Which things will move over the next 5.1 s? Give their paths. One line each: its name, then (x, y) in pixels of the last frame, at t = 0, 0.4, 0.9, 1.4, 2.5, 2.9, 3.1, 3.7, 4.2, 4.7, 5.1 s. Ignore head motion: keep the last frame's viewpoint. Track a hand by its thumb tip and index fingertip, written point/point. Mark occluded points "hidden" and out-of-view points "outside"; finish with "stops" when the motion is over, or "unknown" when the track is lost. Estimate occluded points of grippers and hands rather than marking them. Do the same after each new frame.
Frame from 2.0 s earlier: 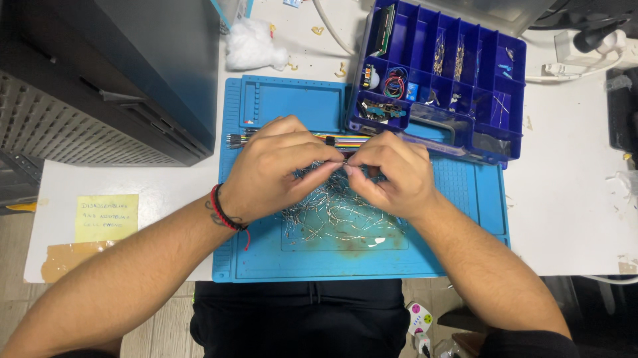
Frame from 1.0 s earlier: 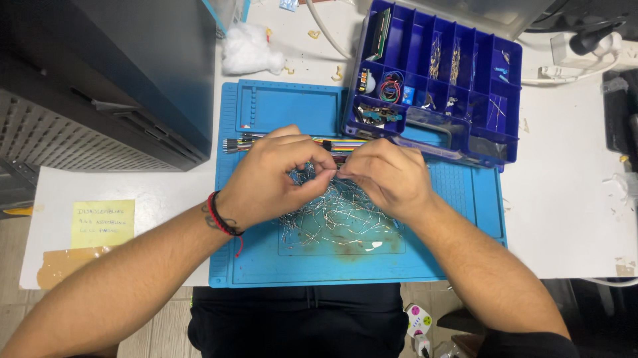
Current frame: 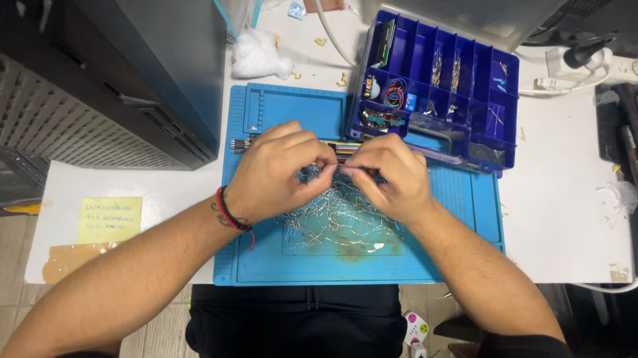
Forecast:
small resistor with wire leads: (339, 165) (341, 168) (355, 162) (347, 167) (350, 166) (347, 168) (348, 167) (347, 164) hidden hidden hidden
left hand: (331, 161)/(332, 164) (332, 164)/(332, 168) (341, 165)/(351, 154) (342, 164)/(347, 160) (338, 163)/(340, 160) (338, 162)/(344, 159) (340, 166)/(345, 161) (333, 159)/(345, 158) (340, 162)/(337, 148) (324, 183)/(325, 159) (316, 176)/(308, 177)
right hand: (345, 165)/(345, 160) (349, 166)/(347, 168) (367, 157)/(368, 159) (350, 163)/(351, 155) (351, 163)/(356, 164) (350, 165)/(349, 164) (354, 164)/(351, 165) (356, 161)/(356, 164) (484, 82)/(485, 84) (471, 76)/(483, 48) (342, 180)/(340, 167)

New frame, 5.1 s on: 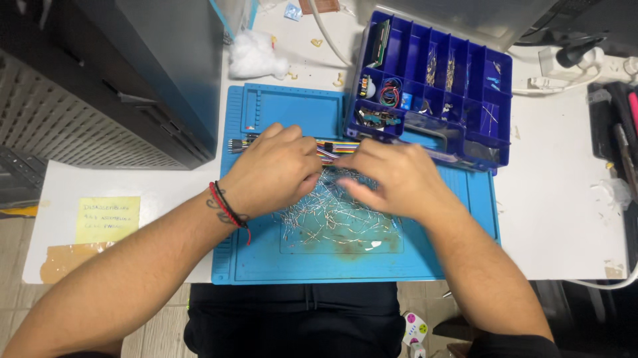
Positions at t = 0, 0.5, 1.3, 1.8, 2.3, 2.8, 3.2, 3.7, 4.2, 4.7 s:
small resistor with wire leads: hidden (326, 172) (338, 162) (346, 165) (346, 164) (345, 167) (345, 171) hidden hidden hidden
left hand: (314, 175)/(306, 176) (323, 172)/(312, 175) (329, 164)/(331, 164) (337, 170)/(342, 163) (336, 164)/(345, 160) (338, 164)/(347, 162) (337, 168)/(345, 170) (332, 155)/(333, 145) (336, 170)/(335, 162) (314, 185)/(321, 174)
right hand: (339, 179)/(337, 165) (330, 173)/(331, 170) (345, 163)/(345, 155) (347, 165)/(358, 160) (349, 164)/(353, 163) (349, 166)/(349, 166) (349, 168)/(347, 167) (451, 91)/(454, 73) (467, 77)/(468, 69) (415, 102)/(417, 83)

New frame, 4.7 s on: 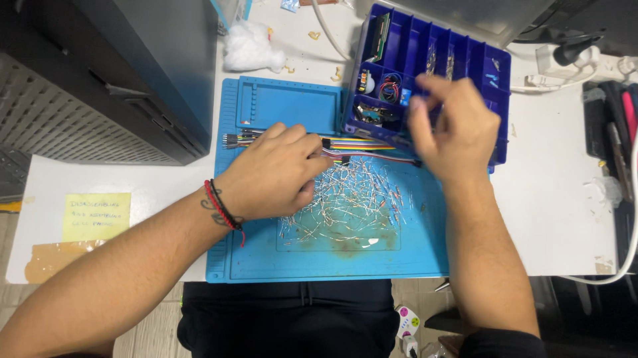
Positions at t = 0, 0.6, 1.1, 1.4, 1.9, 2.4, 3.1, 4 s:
left hand: (310, 182)/(317, 170) (322, 173)/(316, 168) (327, 159)/(329, 157) (328, 162)/(332, 159) (335, 166)/(343, 152) (338, 166)/(342, 164) (332, 166)/(334, 166) (332, 162)/(340, 145)
right hand: (414, 98)/(417, 79) (343, 168)/(341, 154) (340, 162)/(339, 160) (340, 160)/(338, 162) (345, 163)/(347, 162) (345, 163)/(345, 162) (349, 158)/(345, 166) (341, 156)/(339, 153)

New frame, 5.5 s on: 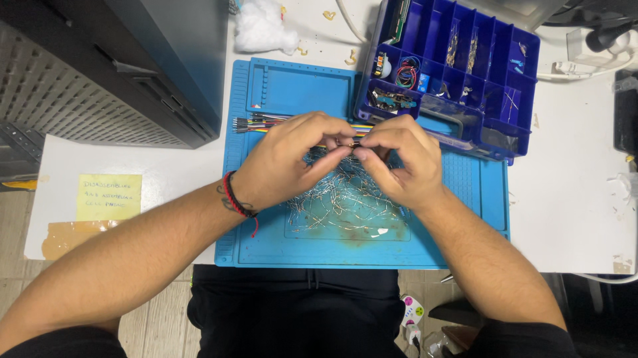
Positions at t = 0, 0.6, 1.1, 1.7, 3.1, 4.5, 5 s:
left hand: (346, 150)/(355, 133) (344, 143)/(352, 139) (346, 147)/(346, 142) (346, 142)/(347, 142) (342, 140)/(346, 138) (331, 143)/(342, 137) (325, 133)/(315, 146)
right hand: (357, 147)/(361, 141) (361, 138)/(359, 140) (357, 148)/(357, 147) (355, 145)/(356, 146) (359, 140)/(358, 139) (403, 108)/(403, 97) (379, 127)/(366, 115)

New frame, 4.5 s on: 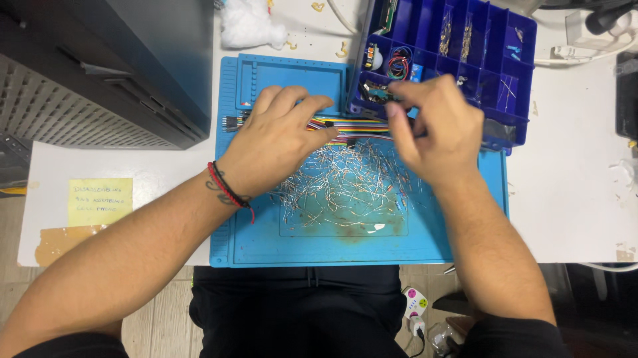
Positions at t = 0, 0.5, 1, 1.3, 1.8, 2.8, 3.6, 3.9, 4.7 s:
left hand: (323, 139)/(334, 133) (316, 129)/(307, 143) (338, 145)/(333, 139) (339, 146)/(333, 142) (339, 147)/(335, 141) (345, 151)/(338, 150) (346, 151)/(344, 149) (345, 152)/(346, 149) (342, 145)/(343, 140)
right hand: (395, 101)/(394, 89) (370, 121)/(357, 109) (345, 145)/(351, 139) (347, 146)/(353, 144) (347, 148)/(354, 150) (348, 154)/(351, 152) (350, 149)/(354, 145) (352, 148)/(353, 145) (348, 146)/(358, 144)

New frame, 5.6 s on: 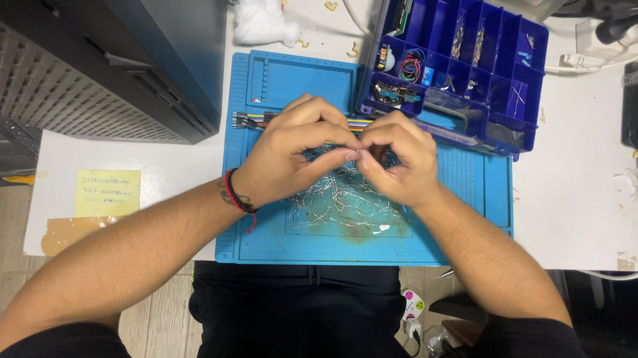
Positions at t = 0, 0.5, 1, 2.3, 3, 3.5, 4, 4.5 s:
left hand: (358, 158)/(361, 147) (353, 148)/(350, 148) (352, 147)/(350, 144) (350, 137)/(345, 136) (347, 136)/(341, 137) (350, 136)/(346, 104) (345, 139)/(339, 124) (325, 173)/(344, 154)
right hand: (356, 151)/(361, 146) (361, 144)/(370, 141) (377, 125)/(365, 135) (363, 136)/(365, 137) (365, 134)/(362, 138) (425, 95)/(412, 98) (502, 52)/(515, 32) (381, 143)/(407, 135)

